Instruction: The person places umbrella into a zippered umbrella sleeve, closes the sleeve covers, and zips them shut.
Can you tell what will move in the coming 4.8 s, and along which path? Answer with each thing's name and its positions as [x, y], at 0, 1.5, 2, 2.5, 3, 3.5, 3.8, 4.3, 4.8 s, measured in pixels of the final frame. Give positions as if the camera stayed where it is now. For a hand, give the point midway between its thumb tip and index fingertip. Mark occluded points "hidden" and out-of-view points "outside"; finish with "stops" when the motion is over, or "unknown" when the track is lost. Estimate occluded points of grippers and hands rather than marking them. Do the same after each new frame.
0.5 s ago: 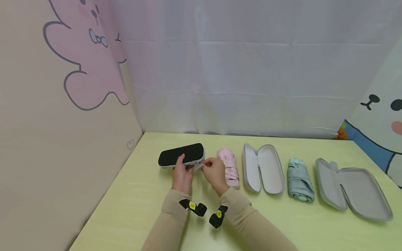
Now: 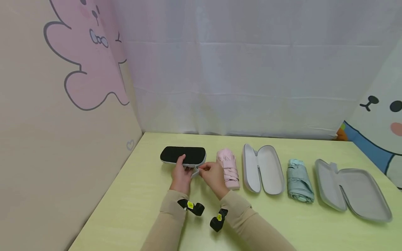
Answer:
black zippered umbrella case: [183, 156] [183, 167] stops
folded pink umbrella: [229, 169] [229, 169] [229, 169] [229, 168] [230, 168] [234, 161] [243, 156] [254, 160] [251, 166]
left hand: [184, 155] [179, 160] [215, 160] [227, 170] [228, 169] [232, 162] [241, 157] [251, 162] [247, 167]
right hand: [198, 169] [213, 165] [248, 157] [279, 162] [279, 172] stops

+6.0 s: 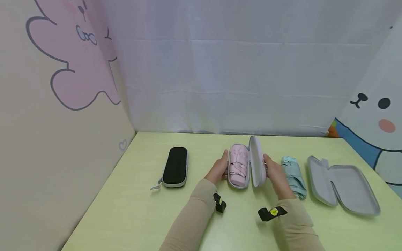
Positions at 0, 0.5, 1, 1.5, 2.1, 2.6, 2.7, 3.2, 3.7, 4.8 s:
pink zippered umbrella case: [248, 164] [241, 163] [240, 164] [238, 163] [238, 159] [236, 162] [236, 162] [235, 162] [233, 162] [230, 158]
right hand: [263, 157] [253, 156] [242, 163] [249, 159] [250, 154] [246, 155] [247, 156] [248, 156] [246, 158] [244, 161]

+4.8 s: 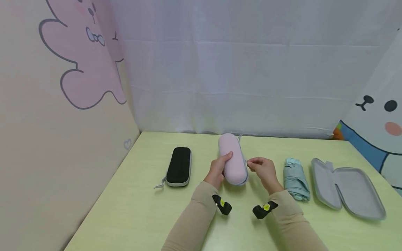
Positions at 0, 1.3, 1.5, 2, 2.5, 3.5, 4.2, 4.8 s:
pink zippered umbrella case: [233, 159] [223, 154] [224, 154] [225, 153] [223, 152] stops
left hand: [229, 155] [217, 151] [218, 150] [220, 149] [220, 148] [216, 149] stops

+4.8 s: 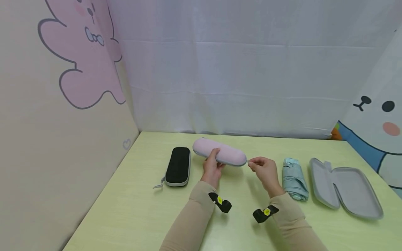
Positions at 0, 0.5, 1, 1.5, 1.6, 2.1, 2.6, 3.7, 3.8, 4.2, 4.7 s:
pink zippered umbrella case: [220, 152] [219, 152] [222, 153] [221, 153] [220, 153] [221, 152] [227, 151] [237, 152] [237, 152] [236, 152] [242, 159]
left hand: [216, 151] [215, 151] [217, 150] [214, 152] [214, 152] [215, 151] [213, 148] [215, 150] [216, 150] [218, 151] [229, 164]
right hand: [248, 162] [247, 163] [252, 161] [250, 162] [249, 162] [249, 162] [256, 160] [260, 157] [261, 157] [257, 158] [264, 155]

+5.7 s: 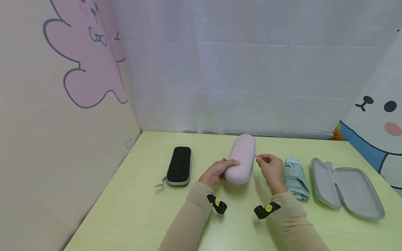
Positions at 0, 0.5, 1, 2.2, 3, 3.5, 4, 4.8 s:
pink zippered umbrella case: [241, 160] [238, 155] [235, 151] [228, 150] [223, 151] stops
left hand: [238, 164] [235, 159] [232, 154] [226, 151] [224, 151] [224, 150] [219, 150] [221, 148]
right hand: [257, 157] [253, 158] [251, 160] [247, 161] [250, 159] stops

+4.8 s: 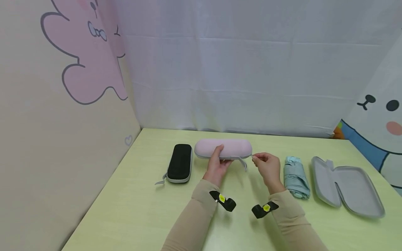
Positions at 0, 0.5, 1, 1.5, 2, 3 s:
pink zippered umbrella case: [224, 149] [223, 149] [222, 150] [222, 150] [230, 157] [231, 164]
left hand: [222, 146] [222, 146] [221, 147] [220, 147] [226, 151] [224, 156]
right hand: [253, 157] [249, 157] [245, 158] [242, 160] [249, 158] [254, 163]

